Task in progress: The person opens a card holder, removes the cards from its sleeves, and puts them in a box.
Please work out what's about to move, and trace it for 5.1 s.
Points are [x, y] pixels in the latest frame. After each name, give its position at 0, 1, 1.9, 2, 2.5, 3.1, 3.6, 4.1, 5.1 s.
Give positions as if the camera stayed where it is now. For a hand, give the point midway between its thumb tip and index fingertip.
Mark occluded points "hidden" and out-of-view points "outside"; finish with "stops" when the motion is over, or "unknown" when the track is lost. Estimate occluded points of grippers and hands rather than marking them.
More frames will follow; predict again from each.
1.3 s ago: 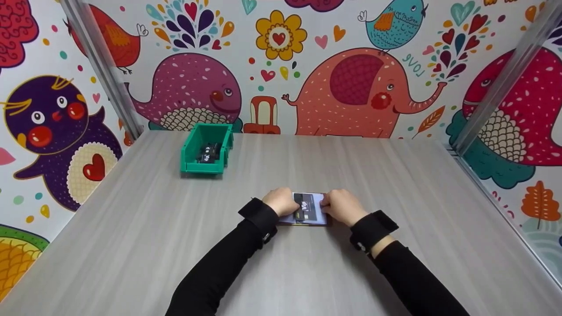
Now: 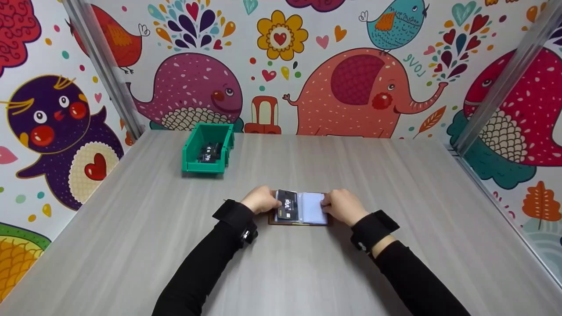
black VIP card: [287, 205] [273, 192] [241, 157] [236, 153] [216, 141] [207, 144] [211, 152] stops
left hand: [276, 208] [259, 196] [228, 164] [224, 160] [207, 149] [197, 148] [205, 153] [210, 155] [270, 204]

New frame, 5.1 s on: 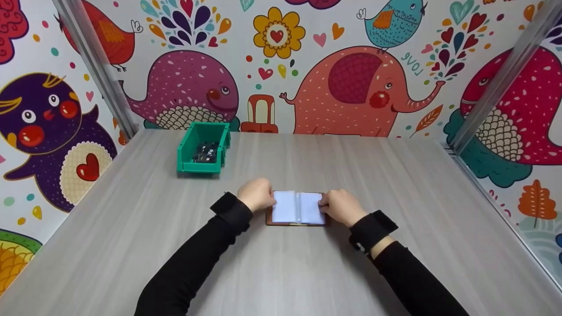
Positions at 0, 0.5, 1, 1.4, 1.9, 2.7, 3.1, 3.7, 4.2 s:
left hand: [267, 205] [273, 210] [273, 210] [273, 210] [273, 211] [284, 206] [293, 214] [285, 211] unknown
right hand: [319, 210] [320, 210] [320, 202] [320, 206] [312, 211] [307, 217] stops

